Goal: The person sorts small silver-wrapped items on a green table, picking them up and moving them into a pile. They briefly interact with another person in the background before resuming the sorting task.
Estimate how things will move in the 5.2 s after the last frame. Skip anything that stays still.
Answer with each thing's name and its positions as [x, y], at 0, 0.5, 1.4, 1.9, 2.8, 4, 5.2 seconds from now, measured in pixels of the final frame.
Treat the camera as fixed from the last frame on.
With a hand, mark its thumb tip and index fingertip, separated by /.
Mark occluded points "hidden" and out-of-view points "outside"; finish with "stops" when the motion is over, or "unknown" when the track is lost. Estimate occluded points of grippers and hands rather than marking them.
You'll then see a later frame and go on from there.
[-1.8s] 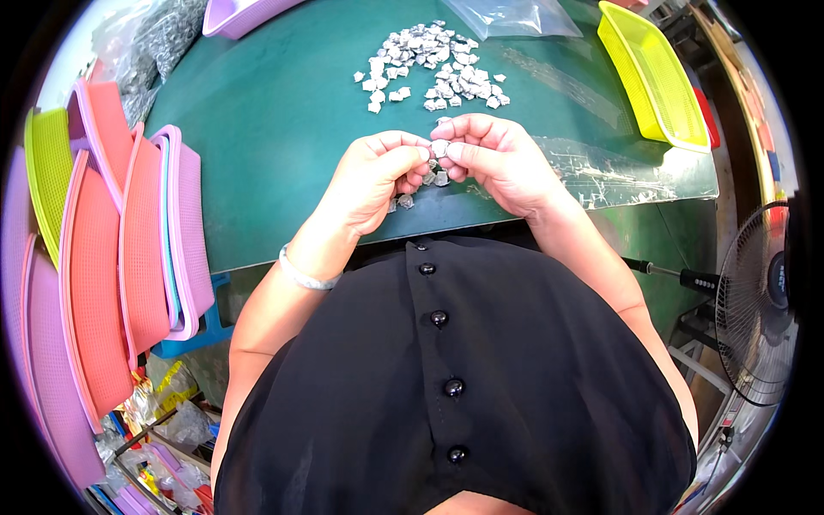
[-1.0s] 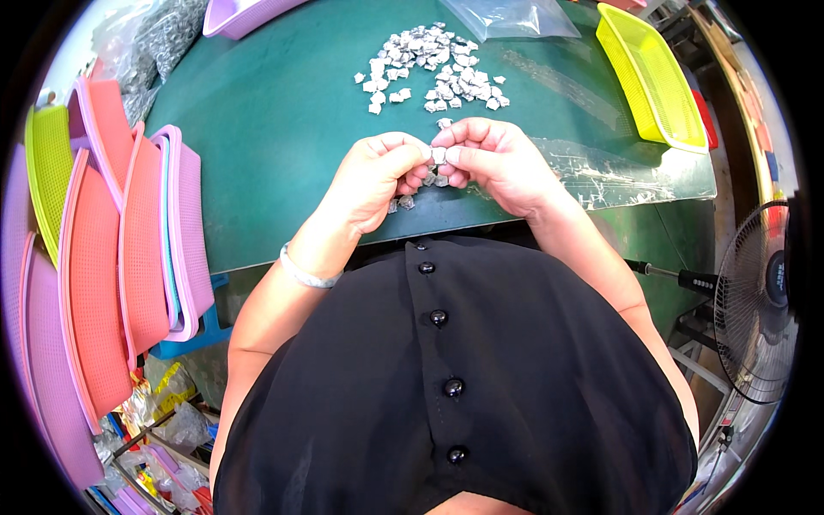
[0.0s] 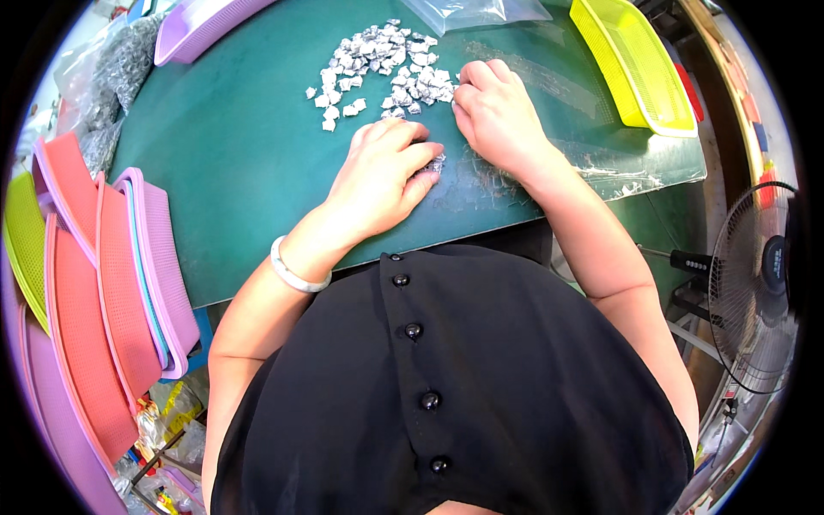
small silver piece: hidden hidden [457, 121] [439, 134] hidden hidden hidden
left hand: [430, 178]/[437, 150] [414, 154]/[417, 133] [396, 147]/[400, 129] [405, 160]/[412, 146] [411, 172]/[424, 143] [428, 148]/[433, 139] [394, 135]/[404, 129]
right hand: [460, 108]/[460, 101] [455, 113]/[464, 109] [472, 129]/[470, 111] [450, 144]/[452, 130] [455, 125]/[448, 114] [468, 148]/[461, 128] [442, 135]/[439, 119]

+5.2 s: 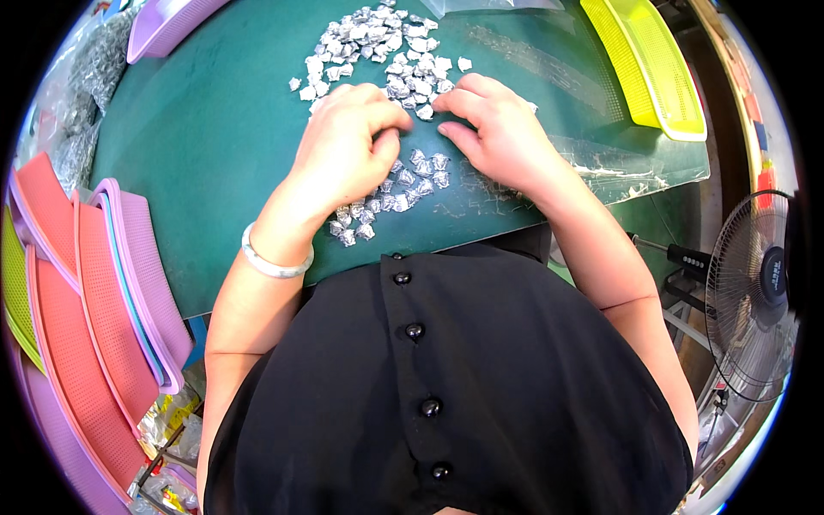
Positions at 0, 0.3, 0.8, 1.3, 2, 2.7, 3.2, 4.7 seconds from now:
small silver piece: [425, 112] [431, 122] [444, 128] [443, 127] [445, 129] [440, 153] [440, 157] hidden
small silver piece: hidden [387, 111] [397, 117] [413, 130] [412, 141] [411, 151] [411, 151] hidden
left hand: [389, 130]/[401, 124] [378, 116]/[380, 103] [395, 119]/[386, 109] [411, 133]/[415, 118] [415, 140]/[410, 130] [398, 152]/[396, 140] [401, 128]/[409, 109] [393, 146]/[397, 131]
right hand: [443, 130]/[440, 112] [434, 129]/[438, 119] [467, 125]/[462, 112] [451, 136]/[450, 116] [454, 136]/[454, 120] [456, 152]/[448, 135] [440, 143]/[451, 127] [448, 142]/[450, 128]

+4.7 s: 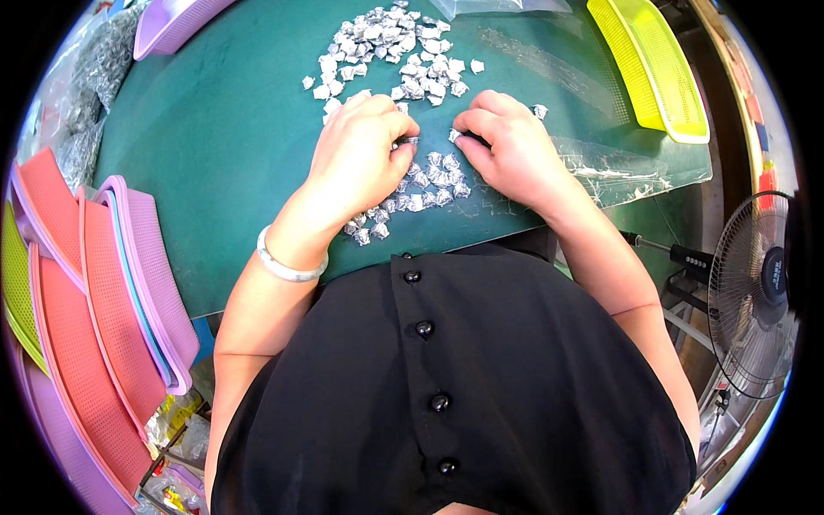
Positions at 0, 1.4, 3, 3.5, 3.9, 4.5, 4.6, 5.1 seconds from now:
small silver piece: hidden hidden [434, 128] [434, 128] [429, 147] stops
left hand: [405, 146]/[410, 131] [388, 157]/[410, 147] [421, 136]/[415, 126] [405, 127]/[397, 128] [389, 150]/[400, 136] [397, 108]/[390, 96] [392, 107]/[387, 100] [370, 112]/[375, 93]
right hand: [460, 143]/[461, 129] [467, 170]/[454, 155] [452, 107]/[436, 97] [451, 135]/[445, 118] [446, 147]/[437, 130] [432, 121]/[430, 103] [432, 121]/[429, 107] [428, 102]/[421, 95]

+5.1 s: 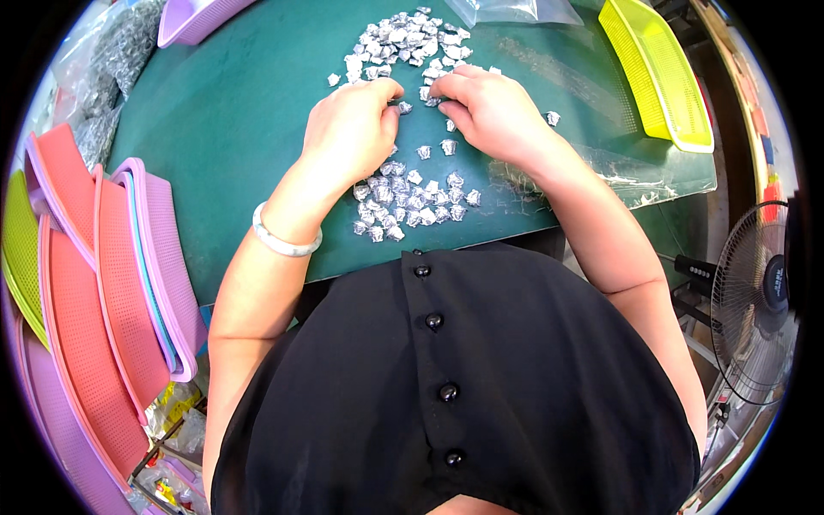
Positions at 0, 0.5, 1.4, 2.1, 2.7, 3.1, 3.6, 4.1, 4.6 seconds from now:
small silver piece: [404, 107] [407, 122] [388, 147] stops
small silver piece: hidden hidden hidden hidden hidden hidden [343, 113] [338, 154] [337, 157]
small silver piece: hidden hidden hidden hidden hidden hidden [382, 109] [385, 127] [385, 127]
left hand: [391, 110]/[396, 93] [406, 127]/[397, 121] [318, 157]/[317, 143] [279, 193]/[271, 180] [285, 179]/[272, 162] [332, 127]/[316, 109] [342, 121]/[336, 115] [342, 164]/[335, 134] [327, 157]/[326, 144]
right hand: [447, 104]/[441, 97] [478, 111]/[478, 108] [457, 121]/[442, 111] [501, 144]/[497, 132] [506, 118]/[500, 108] [478, 110]/[473, 97] [393, 116]/[384, 105] [412, 107]/[402, 100] [369, 135]/[364, 125]

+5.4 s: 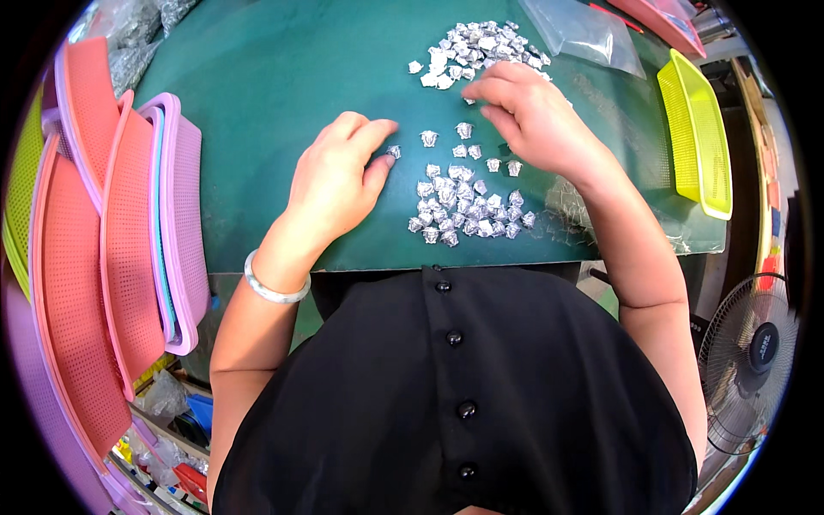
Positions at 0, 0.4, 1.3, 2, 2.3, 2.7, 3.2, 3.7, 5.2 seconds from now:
small silver piece: hidden hidden [419, 104] [402, 110] stops
small silver piece: hidden hidden [446, 94] [441, 113] stops
small silver piece: hidden hidden hidden hidden hidden [435, 73] [429, 78] [433, 100] [433, 100]
small silver piece: [415, 67] [415, 67] [415, 67] [415, 67] [415, 67] [405, 70] [374, 77] [373, 68] hidden
left hand: [384, 154]/[389, 141] [426, 100]/[427, 76] [422, 122]/[404, 98] [388, 104]/[391, 94] [390, 81]/[392, 64] [402, 74]/[404, 65] [370, 70]/[376, 64] [367, 71]/[378, 63] [422, 60]/[428, 49]
right hand: [488, 113]/[468, 102] [467, 94]/[463, 81] [471, 109]/[459, 84] [465, 98]/[453, 91] [465, 80]/[457, 74] [444, 80]/[441, 74] [449, 75]/[439, 72] [450, 63]/[447, 56] [467, 66]/[459, 55]

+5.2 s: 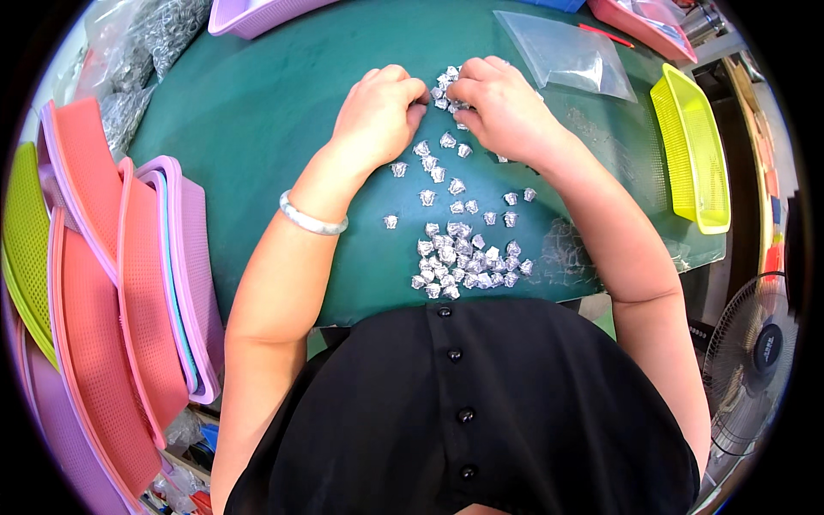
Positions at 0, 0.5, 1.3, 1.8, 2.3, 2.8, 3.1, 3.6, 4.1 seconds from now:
left hand: [416, 108]/[421, 96] [404, 125]/[415, 108] [404, 132]/[393, 118] [411, 112]/[404, 104] [380, 101]/[387, 97] [389, 121]/[386, 108] [388, 114]/[389, 106] [420, 110]/[410, 97] [403, 108]/[399, 96]
right hand: [461, 111]/[451, 100] [457, 111]/[434, 95] [454, 119]/[451, 115] [460, 117]/[454, 114] [451, 103]/[438, 97] [451, 91]/[432, 84] [444, 89]/[433, 85] [429, 83]/[427, 80] [443, 80]/[430, 79]

